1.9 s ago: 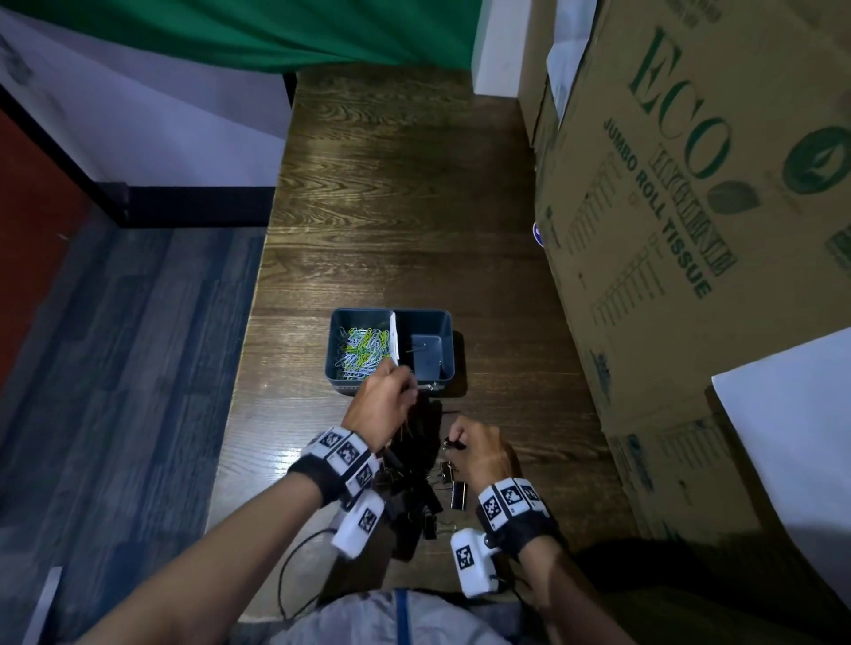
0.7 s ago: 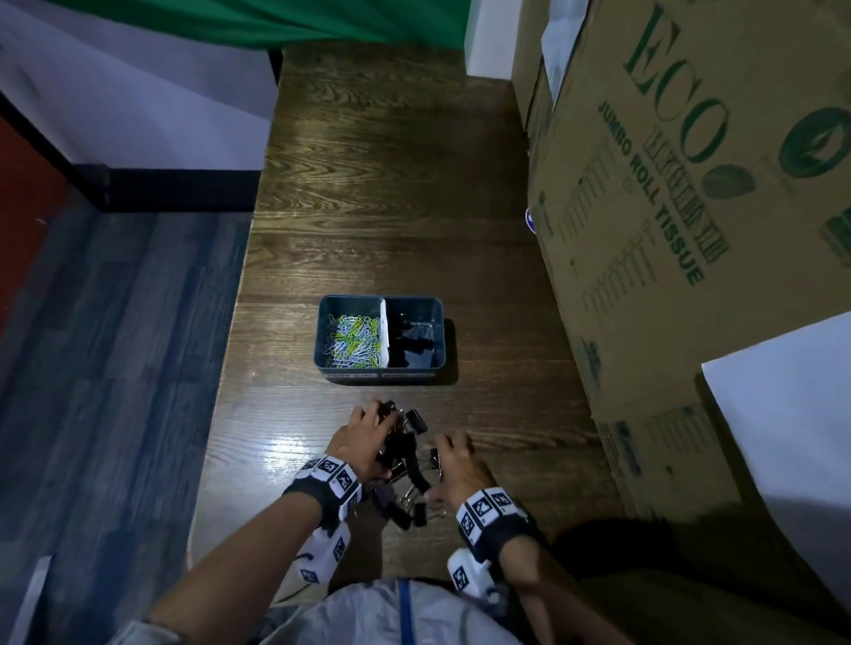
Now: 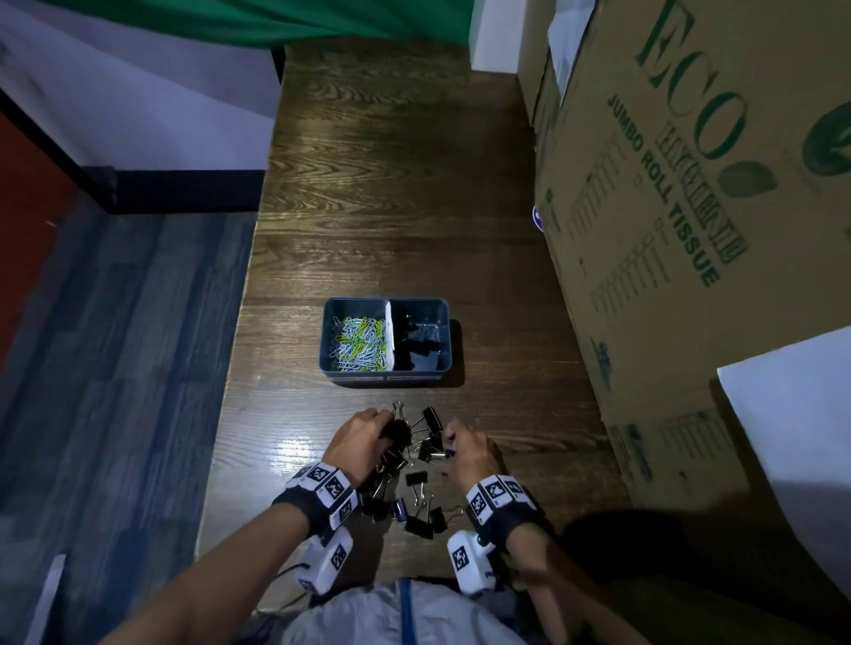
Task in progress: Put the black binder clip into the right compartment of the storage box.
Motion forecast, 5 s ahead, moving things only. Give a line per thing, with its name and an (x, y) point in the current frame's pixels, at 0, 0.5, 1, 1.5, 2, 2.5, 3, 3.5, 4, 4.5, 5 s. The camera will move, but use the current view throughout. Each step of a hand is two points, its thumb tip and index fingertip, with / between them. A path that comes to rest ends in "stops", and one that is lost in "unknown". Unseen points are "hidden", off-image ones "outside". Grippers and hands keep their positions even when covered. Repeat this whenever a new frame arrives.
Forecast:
black binder clip: (396, 432) (421, 336) hidden hidden hidden hidden hidden hidden hidden hidden hidden
black binder clip: (432, 420) (436, 421) (434, 360) hidden hidden hidden hidden hidden hidden hidden hidden
black binder clip: hidden hidden (401, 425) (398, 429) (403, 429) (406, 429) (422, 345) hidden hidden hidden hidden
black binder clip: hidden hidden hidden (429, 419) (423, 438) (446, 432) (465, 362) hidden hidden hidden hidden
black binder clip: hidden hidden hidden hidden hidden hidden hidden (382, 441) (381, 439) (384, 446) (403, 422)
black binder clip: hidden hidden hidden hidden hidden hidden hidden (441, 455) (439, 449) (436, 455) (439, 350)
left hand: (388, 441)/(391, 423) (426, 328)/(420, 314) (395, 471)/(380, 412) (390, 474)/(402, 410) (396, 466)/(402, 410) (410, 451)/(395, 412) (431, 358)/(414, 333) (385, 468)/(375, 425) (384, 500)/(395, 425) (376, 466)/(377, 432) (400, 430)/(398, 423)
right hand: (454, 458)/(443, 437) (460, 440)/(455, 439) (435, 369)/(434, 361) (434, 458)/(417, 420) (439, 450)/(419, 427) (449, 437)/(441, 434) (454, 367)/(454, 355) (425, 394)/(428, 373) (430, 513)/(423, 431) (436, 465)/(433, 457) (428, 362)/(441, 339)

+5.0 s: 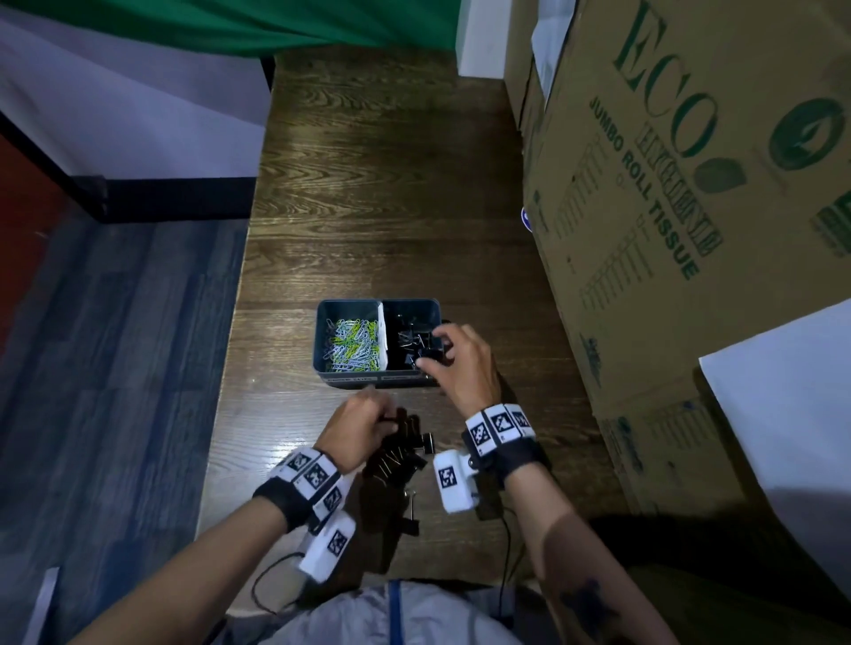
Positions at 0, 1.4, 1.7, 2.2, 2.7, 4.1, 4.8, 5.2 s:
black binder clip: hidden (396, 448) (393, 447) (388, 443) (403, 357) hidden hidden hidden
black binder clip: hidden (420, 441) (418, 437) (427, 451) (440, 433) hidden hidden hidden
black binder clip: hidden hidden hidden hidden hidden (439, 445) (440, 334) hidden
black binder clip: hidden hidden hidden hidden hidden (400, 467) (406, 402) hidden
left hand: (394, 429)/(392, 421) (390, 477)/(394, 436) (387, 473)/(385, 439) (375, 451)/(375, 440) (407, 359)/(404, 354) (379, 468)/(380, 458) (383, 408)/(388, 407) (395, 369)/(391, 365)
right hand: (421, 360)/(433, 338) (443, 475)/(420, 421) (436, 458)/(423, 420) (438, 471)/(425, 434) (437, 443)/(439, 435) (442, 453)/(431, 441) (427, 338)/(428, 324) (414, 440)/(414, 417)

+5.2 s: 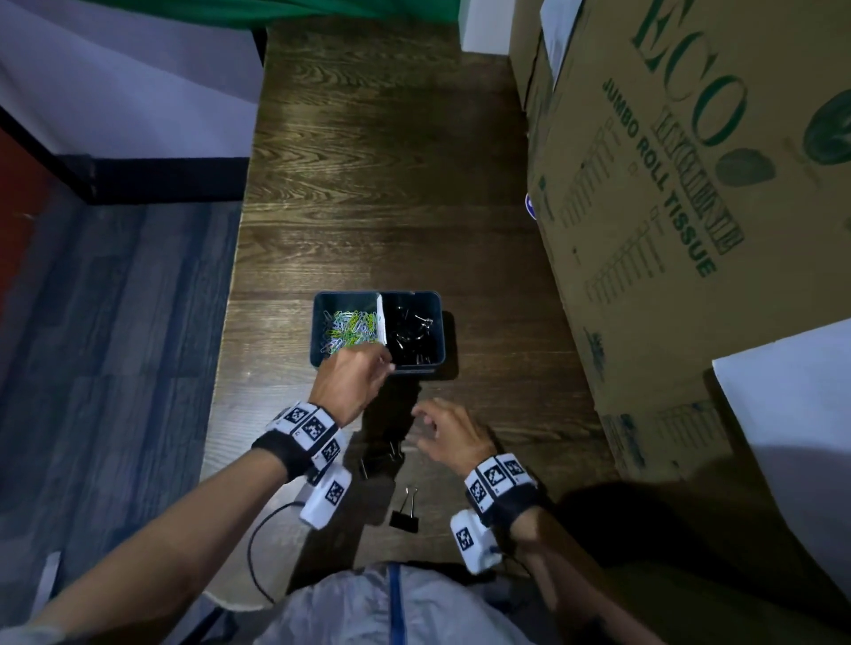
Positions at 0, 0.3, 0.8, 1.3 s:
black binder clip: (404, 520) (402, 520) (424, 470) (423, 347)
black binder clip: (382, 460) (384, 442) (385, 447) (382, 450)
left hand: (394, 366)/(390, 361) (378, 490)/(377, 425) (382, 472)/(383, 436) (376, 470)/(378, 451)
right hand: (414, 437)/(414, 413) (402, 523)/(400, 464) (422, 478)/(413, 459) (413, 358)/(421, 342)

